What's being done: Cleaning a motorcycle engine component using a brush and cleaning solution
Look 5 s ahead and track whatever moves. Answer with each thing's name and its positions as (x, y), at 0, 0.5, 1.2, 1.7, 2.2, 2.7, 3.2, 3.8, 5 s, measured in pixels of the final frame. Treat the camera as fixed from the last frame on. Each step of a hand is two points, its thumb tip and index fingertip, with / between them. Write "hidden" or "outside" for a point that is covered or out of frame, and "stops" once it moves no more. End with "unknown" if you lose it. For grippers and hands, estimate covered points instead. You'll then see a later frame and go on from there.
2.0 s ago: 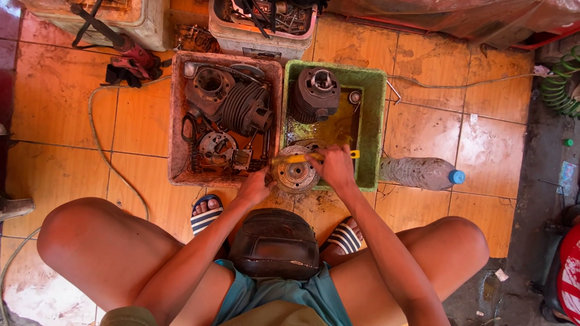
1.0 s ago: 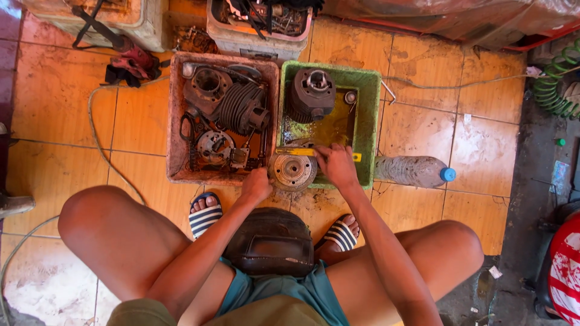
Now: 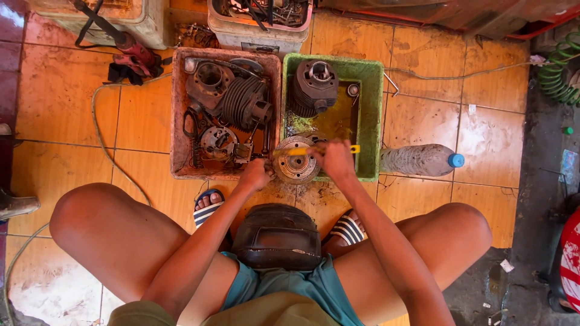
yellow-handled wire brush: (316, 150) (321, 148) (327, 156) (329, 168) (335, 165) (330, 170) (344, 160) (329, 168) (333, 164)
left hand: (270, 177)/(268, 176) (264, 163)/(262, 164) (279, 162)/(272, 161) (272, 168)/(268, 168) stops
right hand: (309, 155)/(317, 155) (314, 150)/(319, 151) (320, 159)/(327, 158) (318, 172)/(328, 167) (330, 171)/(340, 166) (322, 176)/(331, 169) (338, 162)/(348, 158) (321, 172)/(329, 168) (326, 169)/(333, 165)

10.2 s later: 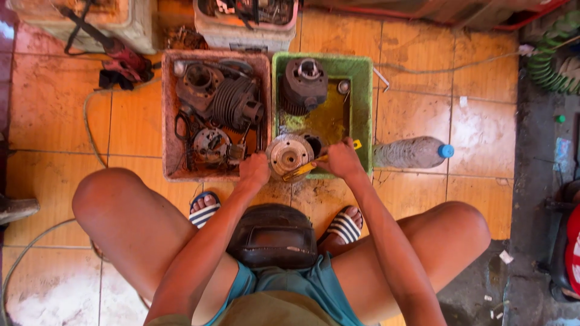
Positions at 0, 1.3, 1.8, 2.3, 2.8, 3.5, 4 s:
yellow-handled wire brush: (322, 160) (315, 147) (324, 140) (306, 154) (315, 148) (319, 147) (318, 151)
left hand: (267, 170)/(264, 166) (261, 175)/(258, 175) (260, 176)/(256, 174) (255, 176)/(255, 175) stops
right hand: (315, 164)/(322, 160) (306, 149)/(309, 148) (315, 142)/(322, 141) (296, 158)/(301, 156) (306, 150)/(309, 148) (309, 150)/(316, 148) (306, 151)/(314, 149)

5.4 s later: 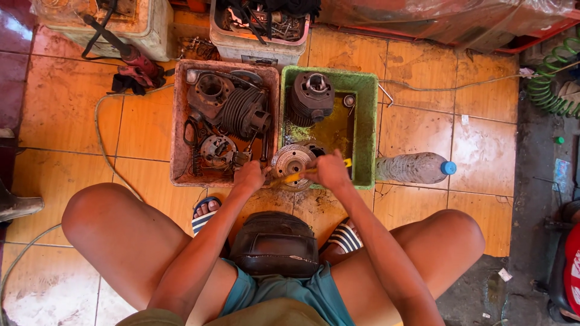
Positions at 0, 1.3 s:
yellow-handled wire brush: (310, 173) (336, 174)
right hand: (303, 178)/(307, 173) (327, 177)/(336, 173)

